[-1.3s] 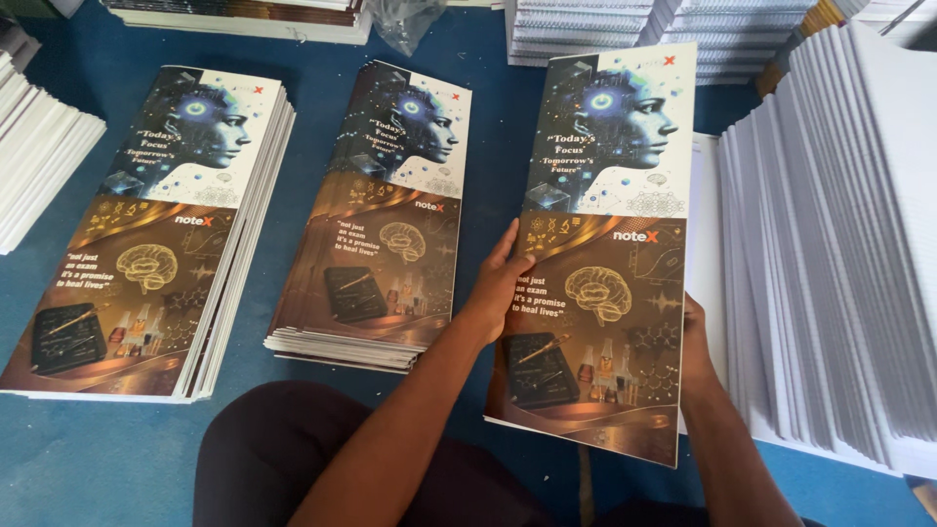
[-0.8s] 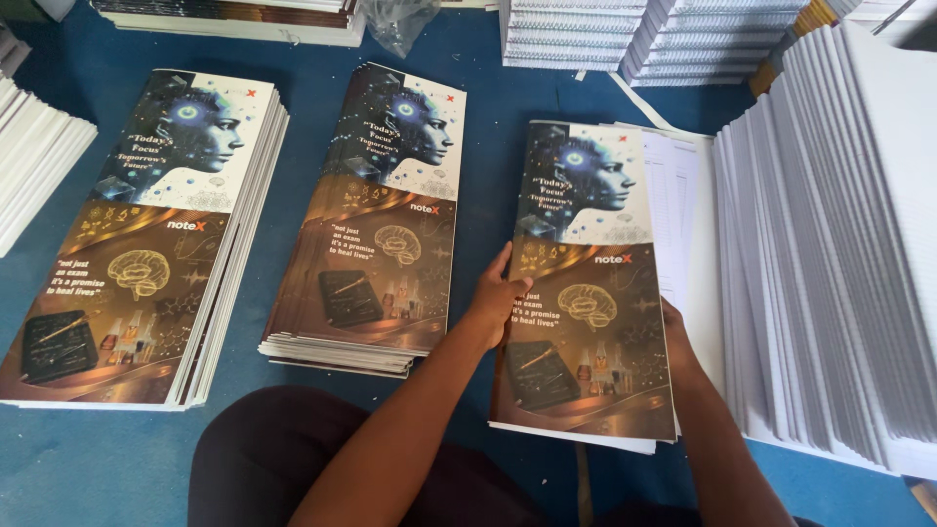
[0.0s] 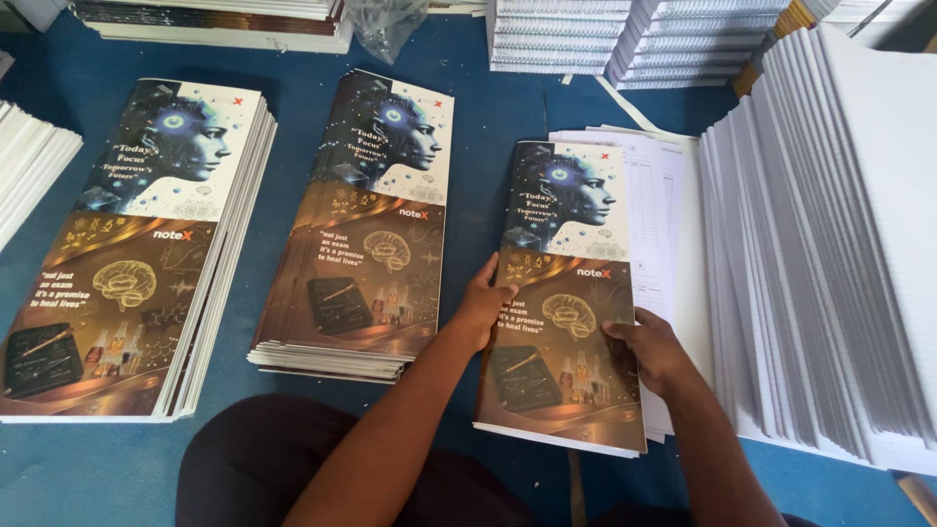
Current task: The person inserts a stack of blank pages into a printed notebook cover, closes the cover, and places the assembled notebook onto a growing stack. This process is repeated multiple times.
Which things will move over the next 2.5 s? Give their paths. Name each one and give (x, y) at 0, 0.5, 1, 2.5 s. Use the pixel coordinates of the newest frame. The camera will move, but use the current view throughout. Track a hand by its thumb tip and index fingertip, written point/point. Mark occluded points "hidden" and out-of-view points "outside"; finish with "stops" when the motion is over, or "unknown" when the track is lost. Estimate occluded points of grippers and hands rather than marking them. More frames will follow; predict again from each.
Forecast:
notebook with printed brown and blue noteX cover: (565, 287) (563, 286) (554, 288) (155, 188)
left hand: (515, 288)/(497, 255) (521, 296)/(517, 267) (511, 310)/(507, 273) (83, 218)/(84, 165)
right hand: (606, 321)/(604, 313) (604, 321)/(603, 308) (593, 327)/(601, 322) (204, 256)/(208, 225)

